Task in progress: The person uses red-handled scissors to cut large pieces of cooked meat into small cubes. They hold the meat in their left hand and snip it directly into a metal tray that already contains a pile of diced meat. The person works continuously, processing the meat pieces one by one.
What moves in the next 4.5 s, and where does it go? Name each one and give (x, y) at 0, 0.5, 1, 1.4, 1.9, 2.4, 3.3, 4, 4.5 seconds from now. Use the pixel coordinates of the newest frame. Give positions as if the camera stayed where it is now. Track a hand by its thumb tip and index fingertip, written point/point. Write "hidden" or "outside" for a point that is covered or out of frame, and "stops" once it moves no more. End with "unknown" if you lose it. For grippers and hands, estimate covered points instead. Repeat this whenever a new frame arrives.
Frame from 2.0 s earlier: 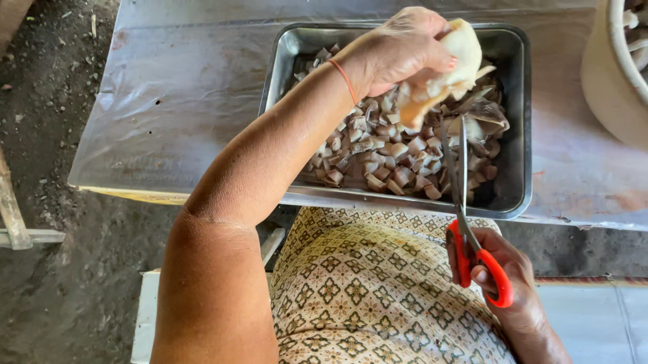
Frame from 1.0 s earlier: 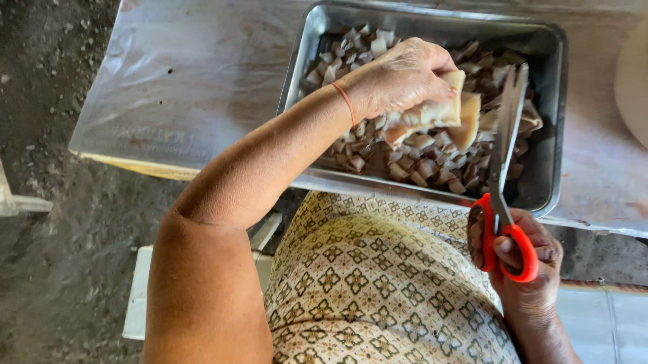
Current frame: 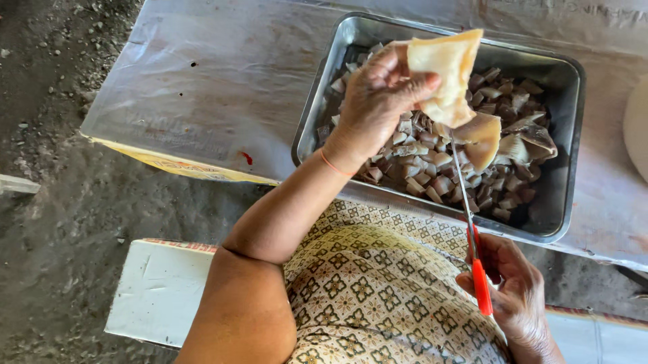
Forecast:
red-handled scissors: (470, 224) (483, 221) (485, 217) (487, 206) (488, 195) (492, 210) (486, 209) (505, 199) (486, 208)
pale rectangular piece of meat: (448, 76) (471, 128) (468, 124) (466, 122) (459, 137) (442, 88) (469, 130) (440, 118) (445, 146)
left hand: (434, 76)/(439, 53) (452, 133)/(458, 115) (455, 136)/(461, 114) (455, 132)/(459, 113) (453, 144)/(459, 127) (421, 100)/(431, 81) (459, 135)/(463, 91) (437, 122)/(454, 105) (438, 155)/(454, 142)
right hand: (458, 276)/(474, 240) (463, 280)/(485, 237) (465, 276)/(483, 232) (466, 262)/(486, 230) (473, 250)/(492, 222) (471, 275)/(500, 234) (457, 265)/(490, 221) (489, 252)/(510, 230) (467, 268)/(502, 223)

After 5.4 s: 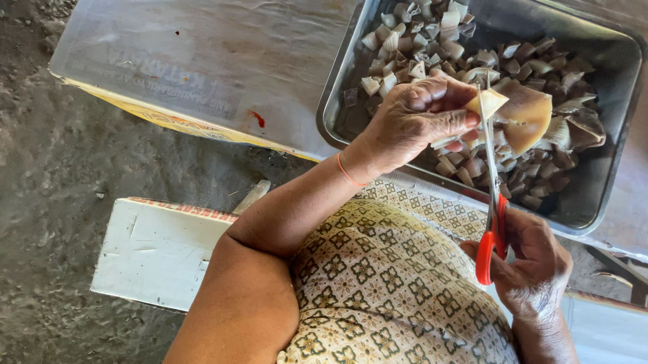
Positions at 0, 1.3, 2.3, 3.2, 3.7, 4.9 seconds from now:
red-handled scissors: (494, 187) (507, 190) (508, 191) (502, 190) (496, 190) (514, 197)
pale rectangular piece of meat: (484, 105) (469, 108) (474, 99) (461, 86) (484, 105) (500, 114)
left hand: (467, 114)/(481, 103) (461, 107)/(481, 97) (465, 104)/(476, 100) (449, 89)/(468, 83) (465, 112)/(476, 109) (489, 125)/(511, 114)
right hand: (466, 246)/(502, 209) (483, 241)/(513, 216) (479, 245)/(523, 215) (474, 241)/(519, 218) (478, 238)/(508, 222) (483, 253)/(526, 219)

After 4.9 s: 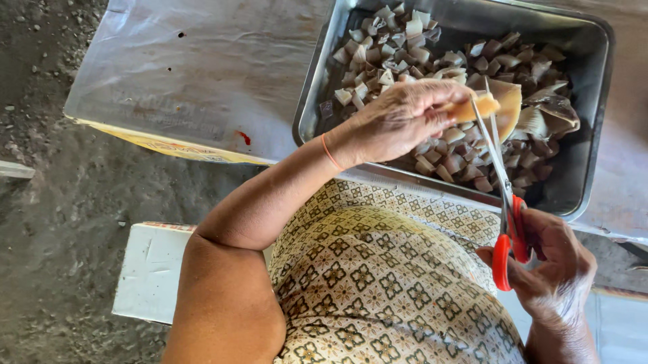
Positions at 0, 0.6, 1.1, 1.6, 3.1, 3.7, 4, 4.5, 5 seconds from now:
red-handled scissors: (506, 190) (500, 190) (502, 195) (491, 189) (487, 191) (497, 191) (481, 191) (509, 182) (522, 185)
pale rectangular piece of meat: (471, 108) (463, 115) (456, 106) (460, 108) (466, 119) (450, 102) (457, 121) hidden hidden
thin pale strip of meat: hidden hidden hidden hidden hidden hidden hidden (423, 101) (457, 52)
left hand: (461, 121)/(483, 107) (459, 121)/(473, 111) (453, 111)/(456, 98) (451, 130)/(454, 107) (452, 123)/(461, 114) (442, 108)/(453, 97) (448, 125)/(451, 122) (424, 77)/(405, 83) (434, 64)/(437, 70)
right hand: (480, 251)/(522, 212) (473, 249)/(520, 208) (475, 250)/(514, 214) (479, 243)/(501, 221) (460, 244)/(501, 211) (469, 249)/(510, 209) (458, 243)/(496, 208) (490, 239)/(512, 221) (491, 241)/(527, 213)

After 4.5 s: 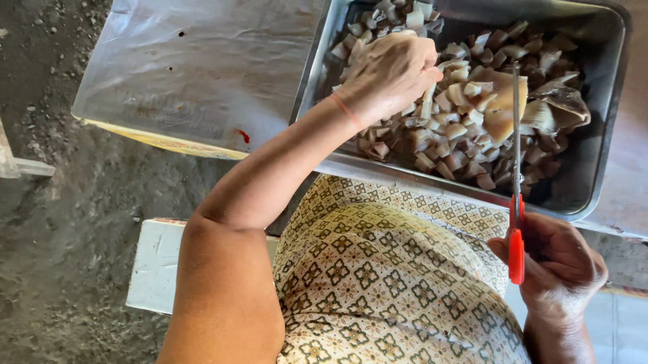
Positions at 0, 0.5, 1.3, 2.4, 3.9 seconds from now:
red-handled scissors: (516, 182) (530, 185) (506, 182) (511, 179) (508, 189)
thin pale strip of meat: (427, 99) (461, 48) (484, 92) (450, 98) (437, 91)
left hand: (427, 74)/(408, 81) (438, 60)/(441, 66) (461, 109)/(474, 106) (442, 103)/(453, 95) (437, 90)/(451, 73)
right hand: (496, 240)/(520, 222) (498, 243)/(536, 213) (485, 238)/(520, 216) (482, 236)/(519, 215) (485, 246)/(523, 213)

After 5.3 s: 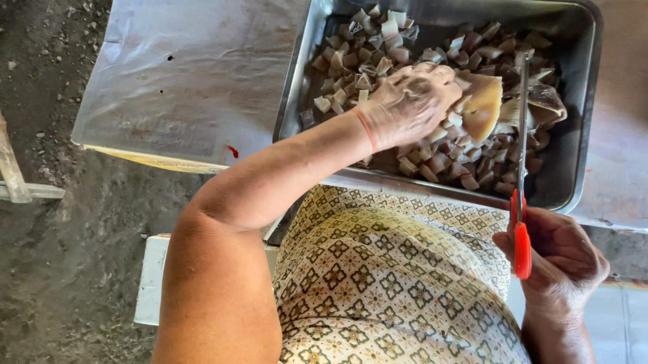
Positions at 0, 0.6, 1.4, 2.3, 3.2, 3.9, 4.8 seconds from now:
red-handled scissors: (520, 177) (540, 182) (556, 182) (512, 177) (493, 187) (503, 189) (511, 186)
tan triangular slab of meat: (481, 105) (414, 75) (396, 104) hidden (399, 159) stops
yellowish strip of meat: hidden (441, 77) hidden (467, 132) (443, 85) (446, 109) (452, 108)
left hand: (441, 101)/(430, 98) (415, 50)/(419, 35) (422, 92)/(401, 60) (472, 95)/(451, 111) (426, 89)/(440, 71) (433, 106)/(450, 89) (442, 107)/(462, 86)
right hand: (501, 235)/(523, 217) (514, 236)/(537, 215) (526, 238)/(551, 217) (511, 237)/(554, 202) (472, 248)/(506, 214) (484, 247)/(517, 220) (485, 250)/(517, 224)

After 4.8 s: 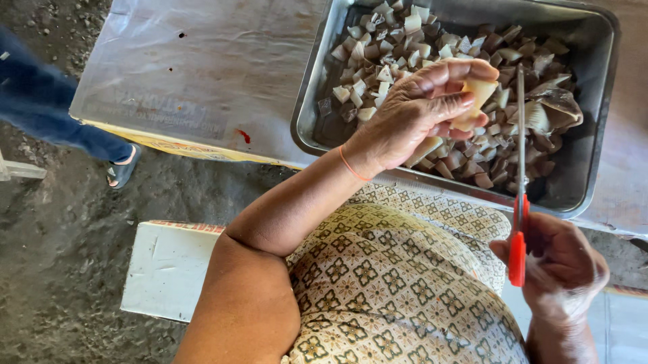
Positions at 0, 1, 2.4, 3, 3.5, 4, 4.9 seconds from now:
red-handled scissors: (521, 182) (520, 179) (520, 177) (559, 176) (552, 177) (493, 190) (509, 184)
tan triangular slab of meat: (423, 151) (423, 151) (423, 151) (412, 117) (404, 94) (470, 30) (507, 110)
yellowish strip of meat: (474, 101) (470, 90) (502, 92) hidden hidden hidden hidden
left hand: (467, 98)/(487, 79) (462, 94)/(480, 77) (467, 94)/(469, 64) (424, 133)/(418, 127) (393, 92)/(398, 84) (444, 50)/(451, 17) (486, 130)/(504, 95)
right hand: (493, 243)/(525, 219) (501, 241)/(523, 217) (498, 227)/(530, 210) (532, 234)/(561, 215) (524, 241)/(541, 211) (484, 251)/(493, 209) (498, 243)/(502, 198)

